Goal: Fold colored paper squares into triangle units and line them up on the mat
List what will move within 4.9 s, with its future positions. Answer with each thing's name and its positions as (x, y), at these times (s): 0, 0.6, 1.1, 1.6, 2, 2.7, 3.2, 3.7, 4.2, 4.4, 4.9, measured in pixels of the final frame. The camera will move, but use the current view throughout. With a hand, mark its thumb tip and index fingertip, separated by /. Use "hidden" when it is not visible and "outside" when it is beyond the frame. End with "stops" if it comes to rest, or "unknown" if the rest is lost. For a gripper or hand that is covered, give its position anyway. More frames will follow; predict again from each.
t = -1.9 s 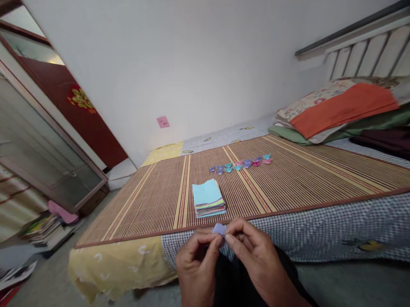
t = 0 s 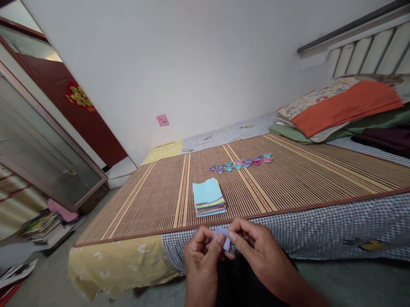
lavender folded paper piece: (223, 236) (228, 240) (228, 243) (232, 261) (232, 256) (226, 243) (225, 238) stops
left hand: (224, 232)/(223, 243) (227, 235)/(229, 250) (228, 236)/(230, 254) (231, 244)/(241, 262) (227, 240)/(242, 256) (226, 236)/(231, 240) (227, 232)/(228, 235) (228, 231)/(232, 236) (228, 230)/(233, 238) (226, 229)/(231, 237) (226, 232)/(229, 240)
right hand: (225, 231)/(231, 248) (228, 232)/(233, 248) (228, 233)/(232, 249) (231, 245)/(231, 251) (232, 239)/(237, 247) (239, 247)/(227, 248) (239, 244)/(225, 244) (236, 241)/(228, 244) (234, 236)/(228, 244) (232, 241)/(221, 244) (228, 240)/(231, 251)

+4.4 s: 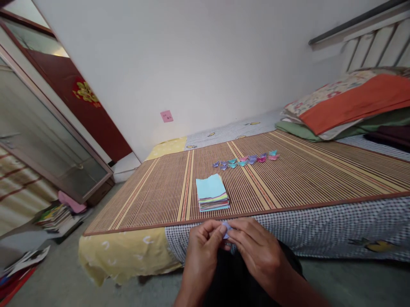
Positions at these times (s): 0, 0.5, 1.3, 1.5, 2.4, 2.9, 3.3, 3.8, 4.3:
left hand: (230, 223)/(234, 231) (230, 226)/(232, 233) (230, 234)/(231, 232) (229, 231)/(230, 229) (222, 224)/(226, 226) (220, 227)/(224, 224) (222, 228)/(227, 227) (228, 227)/(232, 236) (234, 227)/(234, 229)
right hand: (235, 234)/(225, 237) (232, 233)/(234, 244) (229, 228)/(231, 237) (227, 226)/(229, 236) (226, 224)/(226, 230) (225, 222)/(223, 224) (223, 224)/(226, 225) (228, 226)/(230, 230) (230, 219)/(234, 228)

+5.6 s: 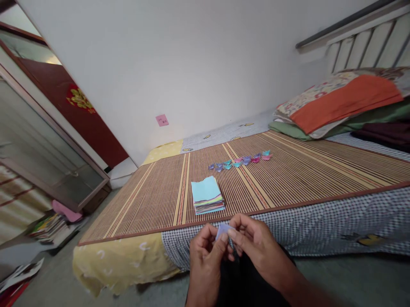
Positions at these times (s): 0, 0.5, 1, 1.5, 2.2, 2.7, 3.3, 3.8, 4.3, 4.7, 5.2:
lavender folded paper piece: (223, 231) (224, 219) (211, 177) (213, 169) (213, 172) stops
left hand: (228, 231)/(227, 244) (222, 218)/(225, 234) (208, 174)/(210, 176) (213, 167)/(211, 169) (212, 167)/(213, 171) (214, 167)/(215, 172) (212, 169)/(212, 171) stops
right hand: (225, 227)/(230, 237) (225, 217)/(229, 231) (212, 178)/(213, 184) (214, 167)/(213, 168) (215, 169)/(215, 172) (216, 169)/(217, 174) (219, 167)/(218, 171) (221, 171)/(216, 172) stops

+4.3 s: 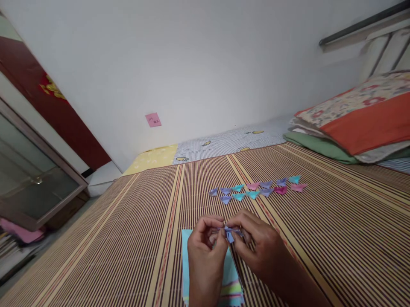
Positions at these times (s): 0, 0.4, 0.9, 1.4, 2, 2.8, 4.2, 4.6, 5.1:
left hand: (227, 229)/(222, 228) (224, 232)/(223, 228) (224, 230)/(224, 230) (230, 231)/(226, 234) (220, 224)/(221, 227) (234, 230)/(228, 235) (226, 228)/(234, 235) (229, 231)/(236, 241) (227, 230)/(232, 240)
right hand: (237, 231)/(230, 234) (237, 232)/(230, 238) (235, 233)/(231, 241) (233, 230)/(231, 240) (236, 230)/(234, 238) (234, 228)/(233, 232) (239, 228)/(237, 236) stops

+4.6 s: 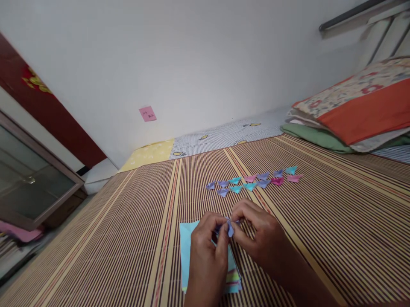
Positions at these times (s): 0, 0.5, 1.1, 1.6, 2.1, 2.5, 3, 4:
left hand: (226, 223)/(232, 232) (224, 223)/(229, 232) (225, 225)/(230, 233) (218, 221)/(226, 228) (223, 222)/(232, 228) (226, 224)/(234, 230) (224, 221)/(228, 230) (214, 219)/(215, 221)

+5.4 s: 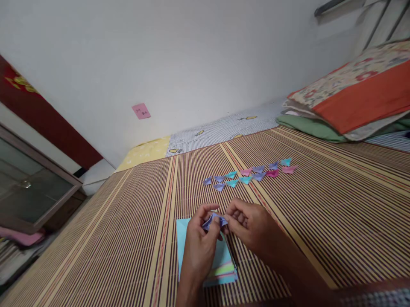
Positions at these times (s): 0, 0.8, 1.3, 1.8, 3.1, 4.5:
lavender folded paper piece: (217, 222) (223, 222) (224, 219) (224, 213) (225, 216) (216, 219)
left hand: (221, 214)/(220, 207) (221, 211)/(221, 208) (216, 223)/(214, 212) (217, 213)/(215, 207) (218, 211)/(219, 212) (217, 210)/(209, 211)
right hand: (227, 218)/(228, 225) (232, 217)/(234, 222) (237, 212)/(238, 216) (236, 212)/(238, 218) (235, 212)/(237, 218) (222, 217)/(223, 220)

